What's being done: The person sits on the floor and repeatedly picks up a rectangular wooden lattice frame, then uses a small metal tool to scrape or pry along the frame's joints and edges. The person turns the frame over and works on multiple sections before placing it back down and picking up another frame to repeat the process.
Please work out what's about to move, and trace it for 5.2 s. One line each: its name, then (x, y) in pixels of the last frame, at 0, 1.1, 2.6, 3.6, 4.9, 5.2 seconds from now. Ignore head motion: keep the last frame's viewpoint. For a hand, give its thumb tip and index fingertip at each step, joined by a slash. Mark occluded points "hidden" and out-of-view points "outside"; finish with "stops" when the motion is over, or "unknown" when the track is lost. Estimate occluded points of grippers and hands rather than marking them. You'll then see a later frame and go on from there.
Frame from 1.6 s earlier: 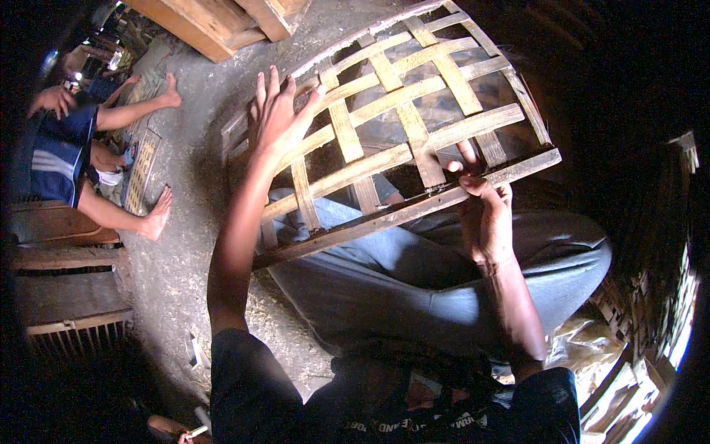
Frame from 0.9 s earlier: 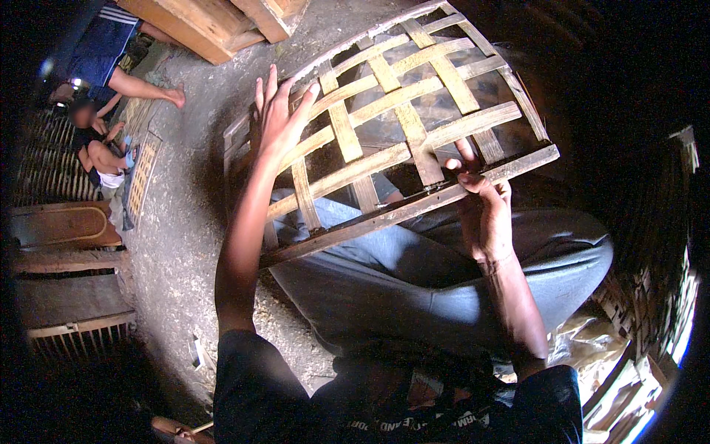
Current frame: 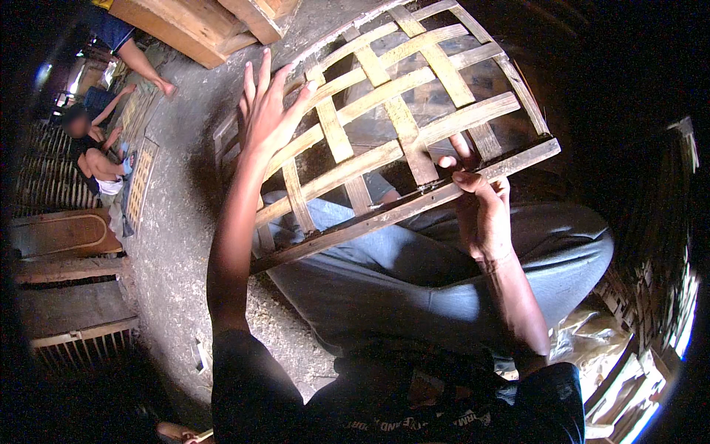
left hand: (308, 90)/(290, 64) (324, 74)/(313, 43) (341, 68)/(338, 35) (349, 57)/(357, 24) (266, 38)/(266, 24) (313, 32)/(318, 15)
right hand: (460, 178)/(452, 142) (461, 178)/(456, 163) (459, 179)/(454, 153) (459, 180)/(455, 168) (452, 181)/(452, 139) (454, 180)/(453, 145)

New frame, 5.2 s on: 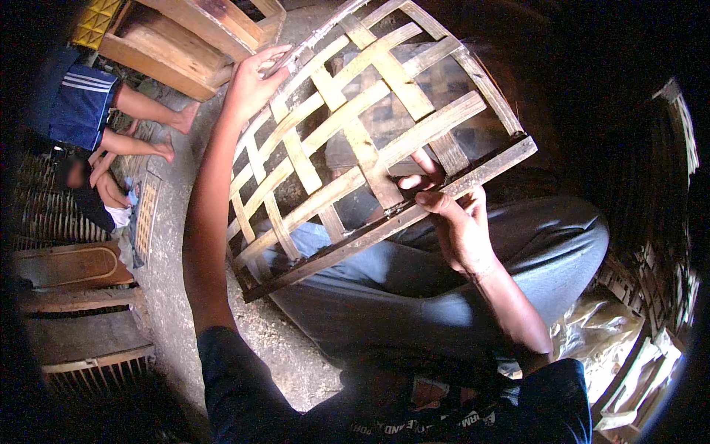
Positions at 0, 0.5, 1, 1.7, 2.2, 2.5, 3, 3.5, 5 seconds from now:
woven bamboo lattice frame: (353, 135) (355, 136) (354, 137) (355, 142) (349, 136) (347, 133) (357, 130) (344, 149) (307, 197)
left hand: (286, 66)/(289, 49) (289, 61)/(288, 50) (290, 65)/(289, 50) (291, 62)/(283, 56) (289, 49)/(275, 43) (299, 33)/(296, 19) outside (252, 14)/(256, 22) (248, 51)/(262, 71)
right hand: (423, 197)/(420, 162) (421, 199)/(417, 166) (423, 198)/(417, 180) (421, 201)/(415, 174) (419, 203)/(415, 171) (419, 209)/(413, 194) (415, 217)/(409, 174) (399, 233)/(388, 200) (371, 252)/(359, 216)

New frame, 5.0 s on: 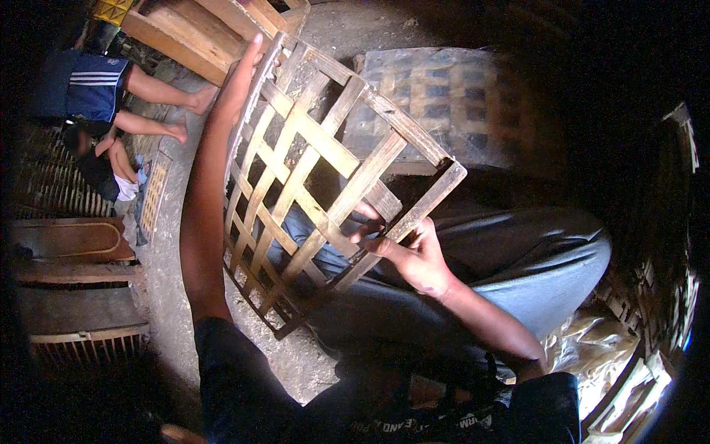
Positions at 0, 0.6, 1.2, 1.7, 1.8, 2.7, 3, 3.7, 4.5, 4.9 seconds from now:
woven bamboo lattice frame: (316, 181) (316, 195) (317, 194) (325, 187) (324, 189) (317, 200) stops
left hand: (270, 35)/(282, 56) (262, 128)/(270, 119) (242, 129)/(234, 132) (259, 124)/(246, 118) (261, 123)/(250, 115) (250, 156)/(251, 126) (253, 155)/(254, 129) (247, 163)/(255, 122) (232, 203)/(225, 185) (225, 203)/(223, 196)
right hand: (374, 240)/(366, 203) (386, 227)/(373, 206) (386, 233)/(372, 199) (387, 232)/(373, 201) (387, 231)/(374, 203) (384, 225)/(373, 202) (384, 225)/(374, 207) (384, 226)/(375, 201) (390, 221)/(379, 187) (389, 223)/(374, 185)

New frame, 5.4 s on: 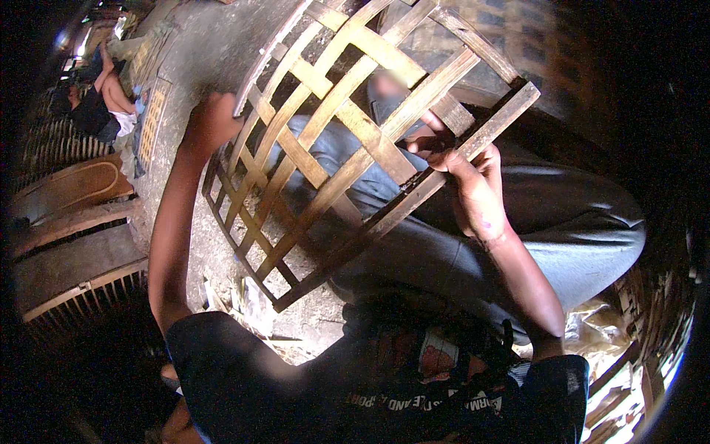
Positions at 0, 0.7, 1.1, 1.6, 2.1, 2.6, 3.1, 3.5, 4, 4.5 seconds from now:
woven bamboo lattice frame: (346, 124) (348, 127) (343, 128) (346, 128) (343, 130) (347, 124) (351, 129) (351, 129) (353, 136) (372, 109)
left hand: (240, 116)/(229, 107) (241, 113)/(231, 113) (245, 113)/(231, 111) (244, 111)/(228, 108) (244, 111)/(234, 104) (235, 120)/(235, 105) (227, 154)/(227, 150) (225, 161)/(224, 130) (231, 162)/(229, 143) (217, 112)/(211, 83)
right hand: (438, 156)/(428, 108) (437, 154)/(429, 109) (436, 151)/(430, 103) (437, 153)/(427, 112) (438, 151)/(429, 108) (444, 150)/(431, 111) (451, 145)/(439, 109) (449, 144)/(438, 115) (450, 148)/(439, 121) (492, 122)/(473, 95)

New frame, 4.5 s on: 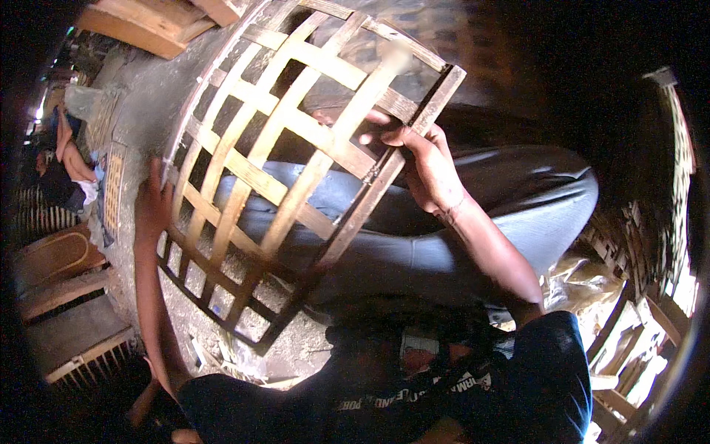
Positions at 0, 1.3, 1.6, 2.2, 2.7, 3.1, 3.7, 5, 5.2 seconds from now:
woven bamboo lattice frame: (294, 150) (386, 45) (404, 38) (406, 37) (406, 37) (406, 37) (367, 40) (367, 41) (374, 44)
left hand: (165, 184)/(154, 158) outside outside outside outside (255, 51)/(230, 45) (253, 77)/(252, 77) (265, 69)/(255, 66) (265, 70)/(248, 65)
right hand: (391, 133)/(370, 113) (466, 114)/(472, 107) (428, 132)/(472, 105) (405, 138)/(431, 98) (393, 146)/(405, 109) (417, 128)/(407, 109) (392, 110)/(389, 90) (522, 22)/(532, 17) (514, 21)/(525, 13)

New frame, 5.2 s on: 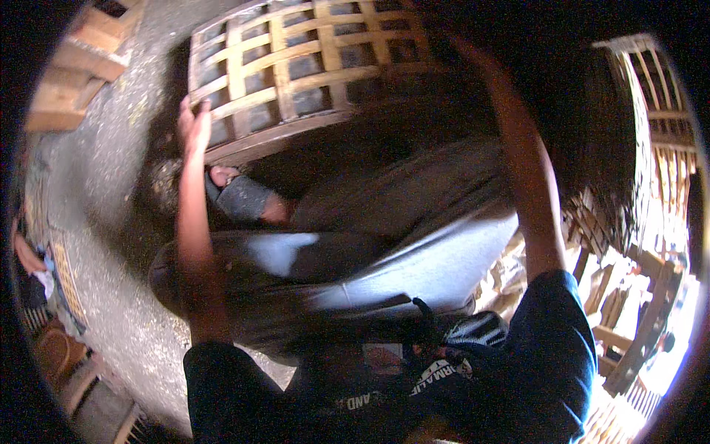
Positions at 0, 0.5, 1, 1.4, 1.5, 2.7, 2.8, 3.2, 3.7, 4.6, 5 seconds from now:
woven bamboo lattice frame: (316, 67) (326, 60) (322, 62) (316, 61) (319, 58) (413, 44) stops
woven bamboo lattice frame: (641, 144) (641, 144) (641, 144) (641, 144) (641, 144) (641, 144) (641, 144) (648, 157) hidden hidden (681, 176)
left hand: (207, 97)/(188, 93) (205, 96)/(203, 99) (204, 90)/(211, 97) (213, 95)/(217, 103) (212, 93)/(217, 101) (183, 85)/(174, 93) (174, 87)/(162, 99) (177, 82)/(165, 89) (189, 85)/(173, 88) (177, 90)/(162, 93) (168, 81)/(158, 79)
right hand: (442, 36)/(451, 29) (438, 44)/(450, 34) (433, 43)/(445, 31) (430, 48)/(443, 34) (430, 49)/(443, 34) (486, 84)/(530, 38) (554, 125)/(603, 96) (625, 183)/(636, 177) unknown

